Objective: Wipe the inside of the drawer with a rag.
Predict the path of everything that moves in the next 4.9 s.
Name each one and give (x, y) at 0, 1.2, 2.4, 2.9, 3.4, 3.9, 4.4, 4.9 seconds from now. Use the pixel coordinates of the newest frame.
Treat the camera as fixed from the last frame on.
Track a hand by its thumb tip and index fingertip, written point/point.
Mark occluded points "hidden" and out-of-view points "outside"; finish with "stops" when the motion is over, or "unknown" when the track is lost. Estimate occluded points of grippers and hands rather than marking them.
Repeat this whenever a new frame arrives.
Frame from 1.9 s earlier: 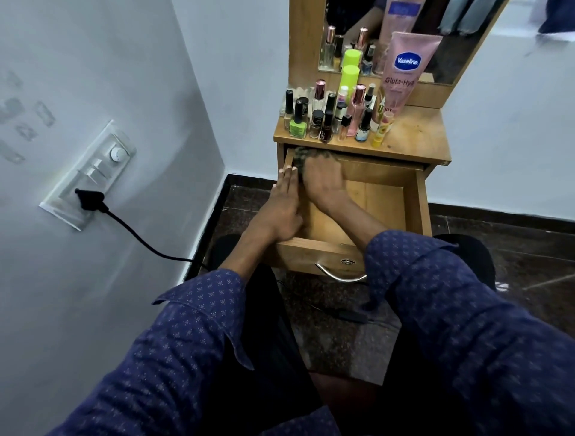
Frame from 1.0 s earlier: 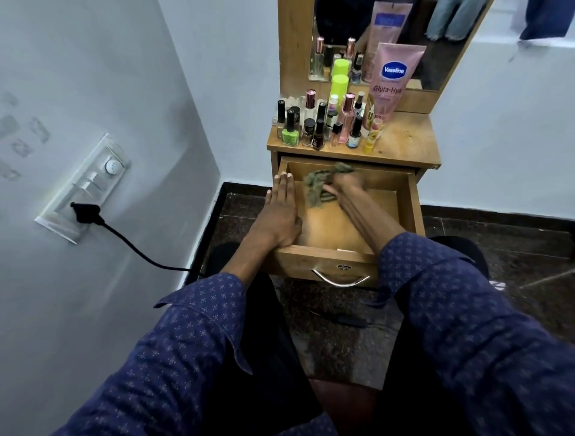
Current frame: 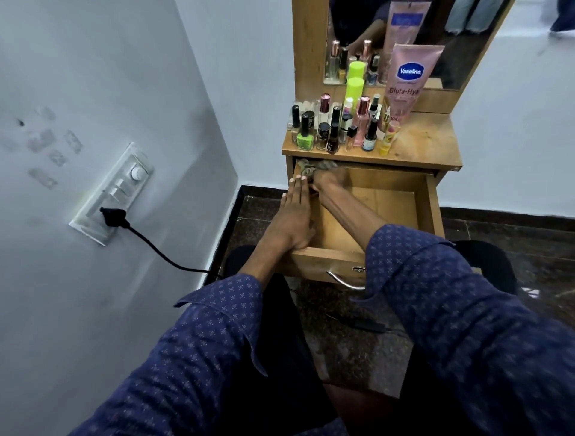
green checked rag: (313, 168) (369, 184) (379, 179) (302, 168) (389, 185) (414, 186) (432, 193) (430, 229)
left hand: (311, 224)/(301, 179) (311, 230)/(301, 181) (312, 231)/(301, 180) (305, 231)/(296, 179) (333, 219)/(311, 181) (356, 225)/(333, 186) (360, 238)/(342, 188) (359, 237)/(341, 187)
right hand: (317, 175)/(316, 169) (384, 181)/(382, 181) (379, 186)/(386, 176) (304, 180)/(301, 168) (405, 179)/(402, 171) (429, 190)/(431, 182) (445, 198)/(450, 189) (445, 248)/(452, 238)

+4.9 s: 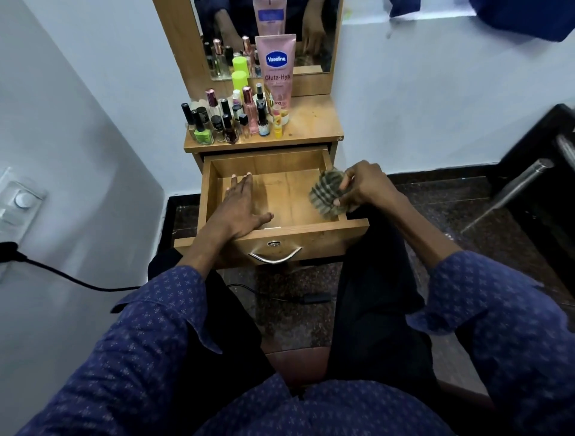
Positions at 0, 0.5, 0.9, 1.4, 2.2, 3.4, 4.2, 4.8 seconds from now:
green checked rag: (327, 192) (323, 177) (306, 190) (300, 177) (314, 216) (298, 213) (232, 225) (241, 219)
left hand: (272, 214)/(247, 173) (271, 216)/(248, 174) (270, 214)/(246, 175) (269, 214)/(246, 178) (267, 211)/(244, 177) (247, 197)/(233, 171) (218, 183)/(213, 175) (226, 184)/(214, 177)
right hand: (342, 206)/(345, 196) (334, 185)/(338, 173) (311, 181)/(317, 176) (312, 168)/(316, 171) (326, 200)/(320, 197) (309, 212)/(310, 208) (250, 227)/(243, 228) (231, 233)/(234, 235)

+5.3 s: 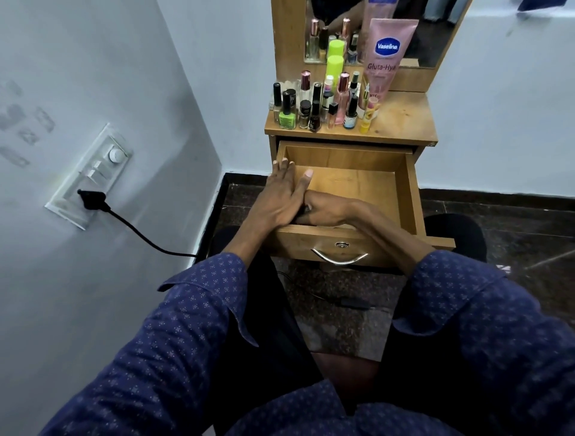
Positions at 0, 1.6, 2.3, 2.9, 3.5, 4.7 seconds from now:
green checked rag: (302, 213) (361, 226) (311, 216) (302, 197) (295, 180) (272, 179)
left hand: (308, 173)/(290, 163) (306, 176)/(291, 165) (297, 162)/(288, 159) (288, 153)/(288, 160) (284, 156)/(288, 159) (257, 142)/(268, 156)
right hand: (292, 224)/(292, 220) (352, 224)/(369, 230) (305, 205)/(308, 215) unknown

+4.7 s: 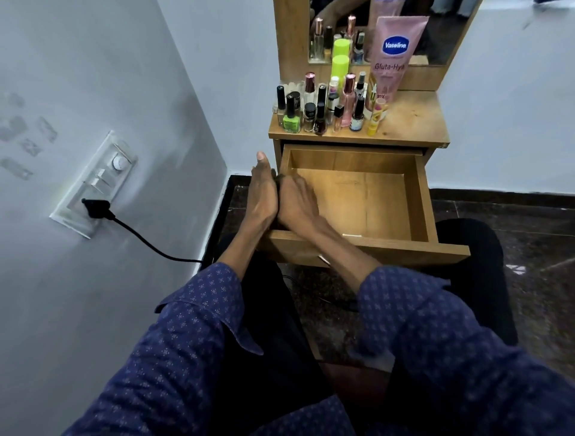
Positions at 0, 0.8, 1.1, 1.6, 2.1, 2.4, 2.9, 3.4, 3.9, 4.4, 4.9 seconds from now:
green checked rag: (278, 184) (311, 222) (336, 202) (324, 214) (325, 191) (328, 207) (327, 199) (362, 223) (310, 183) (377, 214) (355, 228)
left hand: (261, 148)/(273, 160) (298, 194)/(291, 165) stops
right hand: (281, 190)/(279, 194) (325, 224)/(316, 227) (337, 192)/(330, 175) (331, 226)/(313, 205) (335, 185)/(328, 172) (343, 207)/(333, 189) (335, 190)/(333, 186) (363, 231)/(353, 227) (318, 190)/(317, 182) (384, 206)/(385, 204) (360, 229)/(360, 238)

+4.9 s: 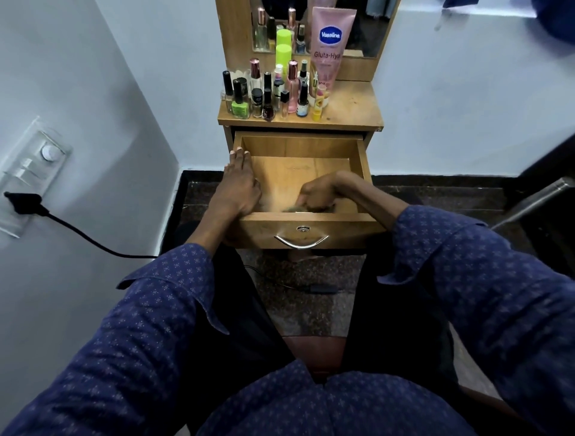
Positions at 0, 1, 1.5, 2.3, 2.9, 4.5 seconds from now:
green checked rag: (307, 209) (334, 203) (350, 186) (284, 159) (296, 165) (266, 208)
left hand: (255, 179)/(244, 151) (256, 179)/(244, 151) (256, 179)/(245, 153) (257, 179)/(243, 151) (251, 181)/(240, 149) (257, 164)/(241, 153)
right hand: (312, 209)/(312, 217) (349, 204)/(340, 199) (371, 182)/(372, 176) (293, 157)/(295, 150) (304, 152)/(306, 152) (259, 201)/(262, 206)

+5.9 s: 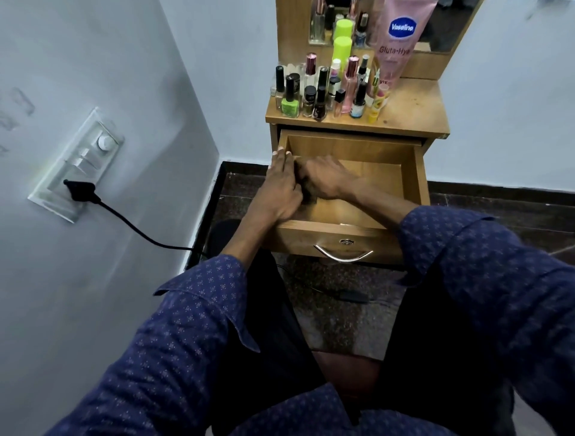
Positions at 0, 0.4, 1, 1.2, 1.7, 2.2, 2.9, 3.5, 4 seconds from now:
green checked rag: (304, 187) (310, 189) (313, 209) (320, 166) (349, 197) (314, 173) (364, 184) (306, 208) (355, 207)
left hand: (294, 185)/(285, 154) (305, 174)/(286, 154) (304, 177)/(286, 154) stops
right hand: (307, 187)/(304, 179) (313, 193)/(305, 180) (311, 202)/(301, 192) (335, 167)/(328, 156) (360, 195)/(348, 191) (328, 175)/(311, 152) (379, 203)/(374, 179) (306, 211)/(307, 206) (364, 209)/(361, 203)

